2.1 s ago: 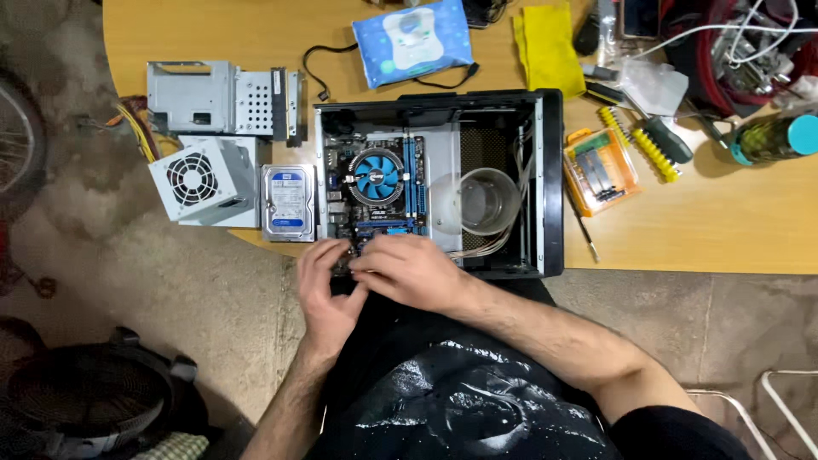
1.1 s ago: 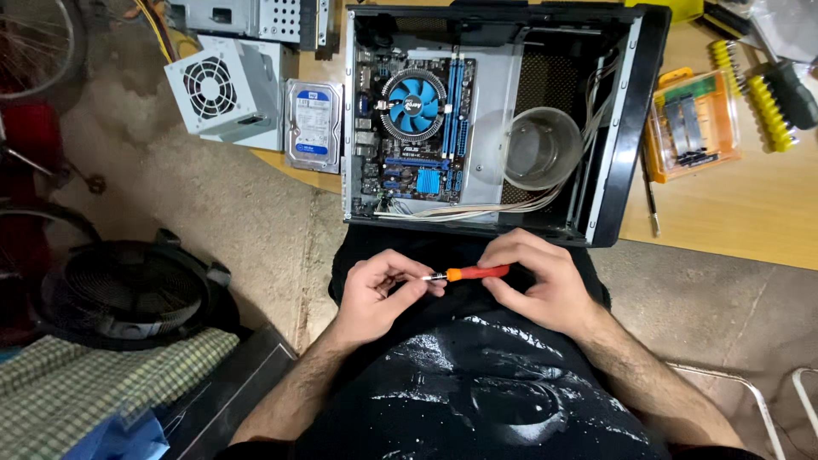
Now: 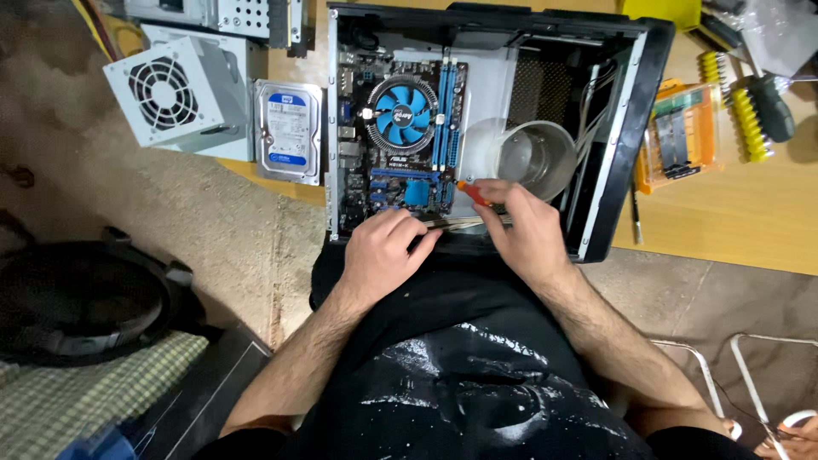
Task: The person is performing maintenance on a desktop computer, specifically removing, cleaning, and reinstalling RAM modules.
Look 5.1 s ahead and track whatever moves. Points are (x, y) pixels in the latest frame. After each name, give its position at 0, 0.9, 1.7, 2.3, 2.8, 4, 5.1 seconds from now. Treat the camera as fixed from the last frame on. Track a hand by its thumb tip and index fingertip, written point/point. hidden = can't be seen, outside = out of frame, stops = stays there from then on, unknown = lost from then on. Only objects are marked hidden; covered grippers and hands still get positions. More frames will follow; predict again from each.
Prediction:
orange-red handled screwdriver: (472, 193) (473, 193) (445, 186) (452, 191) (456, 247) (503, 245) (529, 218)
open black computer case: (492, 130) (492, 130) (492, 130) (492, 130) (492, 130) (490, 139) (504, 148)
left hand: (435, 229)/(421, 235) (436, 228)/(420, 235) (438, 201)/(438, 183) (442, 197)/(445, 180) (452, 240)/(450, 223) (344, 225)/(319, 174) (389, 188)/(397, 183)
right hand: (472, 204)/(480, 195) (473, 202)/(478, 192) (446, 194)/(443, 185) (448, 191)/(451, 186) (437, 272)/(449, 231) (494, 252)/(494, 241) (515, 225)/(510, 218)

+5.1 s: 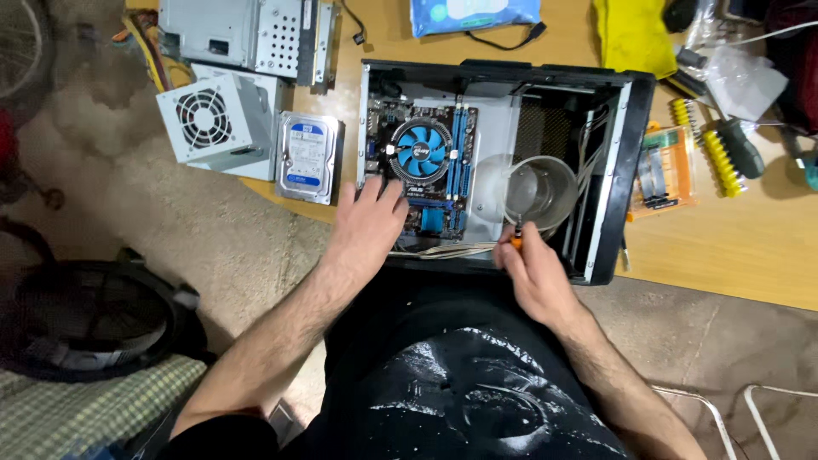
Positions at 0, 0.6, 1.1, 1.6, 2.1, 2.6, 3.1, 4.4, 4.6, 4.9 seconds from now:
orange-red handled screwdriver: (518, 236) (505, 233) hidden hidden hidden hidden (493, 244) stops
left hand: (392, 205)/(399, 201) (395, 190)/(396, 183) (404, 186)/(401, 190) (404, 190)/(407, 190) (414, 204)/(419, 203) (412, 209)/(417, 203) (407, 205)/(412, 199) (374, 108)/(378, 101) (372, 100)/(381, 93) (433, 151)/(417, 118)
right hand: (507, 245)/(502, 239) (496, 245)/(504, 217) (490, 244)/(488, 235) (484, 245)/(491, 244) (422, 201)/(420, 184) (425, 211)/(425, 201) (419, 211)/(419, 202) (423, 88)/(421, 85) (427, 106)/(425, 103) (457, 106)/(457, 108)

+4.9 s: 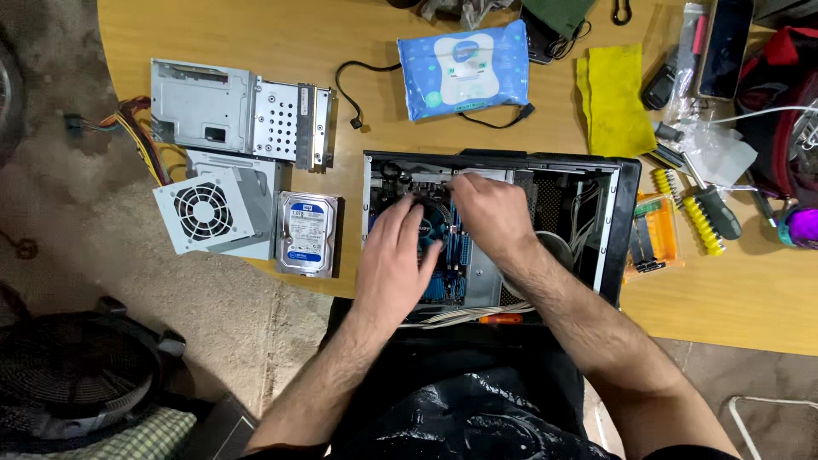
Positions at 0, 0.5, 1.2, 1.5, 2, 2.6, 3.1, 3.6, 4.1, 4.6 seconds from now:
left hand: (438, 239)/(421, 208) (453, 231)/(422, 180) (447, 215)/(431, 195) (442, 203)/(430, 197) (441, 204)/(433, 190) stops
right hand: (457, 188)/(457, 189) (456, 188)/(454, 191) (450, 190)/(448, 192) (451, 192)/(448, 191) (449, 210)/(445, 194) (450, 216)/(445, 191) (444, 223)/(450, 213) (440, 223)/(448, 212) (440, 226)/(447, 210) (439, 230)/(446, 211)

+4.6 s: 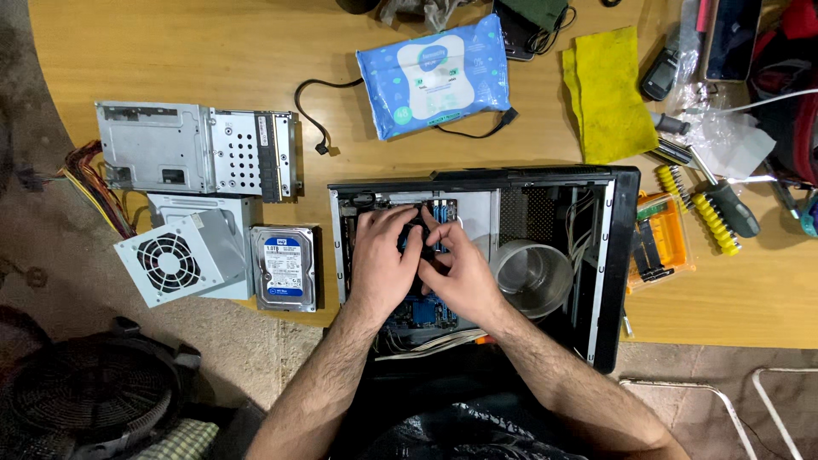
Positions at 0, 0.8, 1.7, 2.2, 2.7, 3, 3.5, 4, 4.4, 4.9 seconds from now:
right hand: (419, 262)/(426, 239) (425, 259)/(424, 228) (421, 263)/(434, 232) (422, 262)/(434, 234) (433, 256)/(428, 219) (433, 254)/(427, 212) (430, 257)/(429, 216) (428, 251)/(423, 212) (422, 252)/(426, 213) (417, 258)/(423, 218)

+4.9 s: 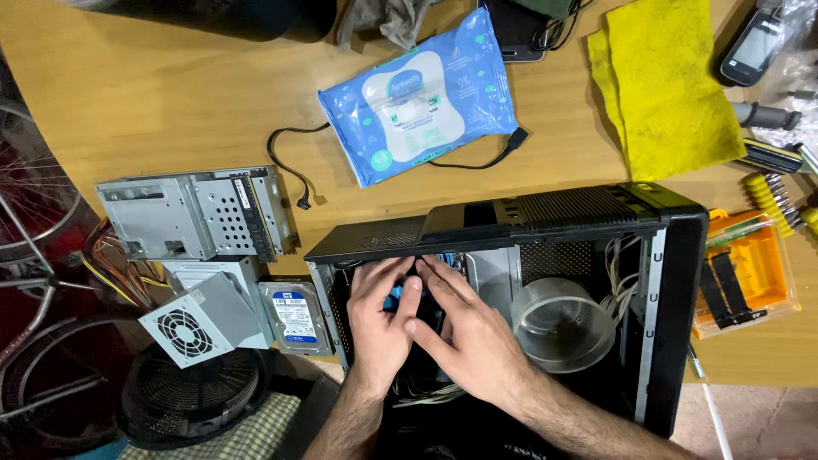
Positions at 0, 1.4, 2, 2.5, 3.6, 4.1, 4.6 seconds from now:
right hand: (410, 324)/(421, 265) (426, 320)/(422, 282) (418, 324)/(417, 263) (424, 324)/(421, 256) (425, 329)/(417, 273) (426, 328)/(421, 272) (437, 370)/(439, 322)

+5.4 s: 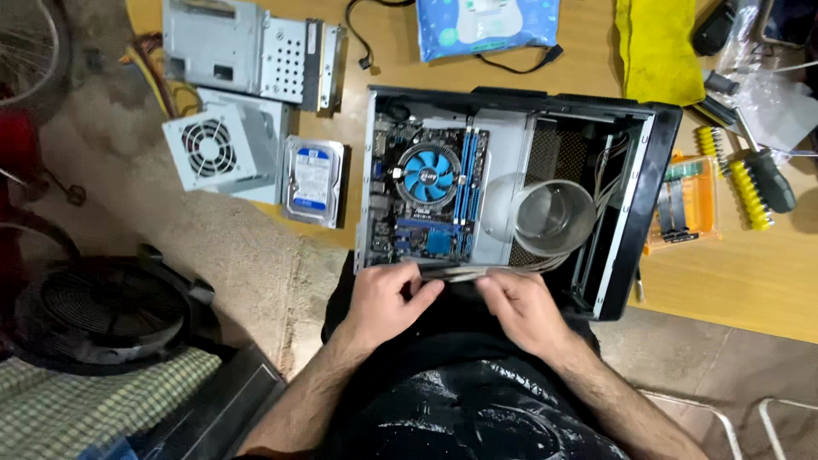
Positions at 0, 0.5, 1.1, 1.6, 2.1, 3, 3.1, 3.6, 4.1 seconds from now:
black RAM stick: (312, 64) (312, 64) (312, 64) (312, 64) (312, 64) (312, 64) (312, 64) (312, 54) (333, 131)
left hand: (441, 274)/(413, 295) (369, 260)/(346, 235) (366, 262)/(346, 233) (454, 303)/(450, 280) (451, 304)/(433, 304) (329, 197)/(335, 198) (322, 156)/(320, 149) (315, 107)/(291, 72) (335, 174)/(303, 124)
right hand: (480, 277)/(491, 308) (499, 312)/(500, 304) (449, 291)/(471, 280) (450, 317)/(478, 276) (465, 294)/(478, 296) (345, 224)/(335, 222) (323, 187)/(316, 185) (322, 37)/(319, 18) (348, 80)/(354, 69)

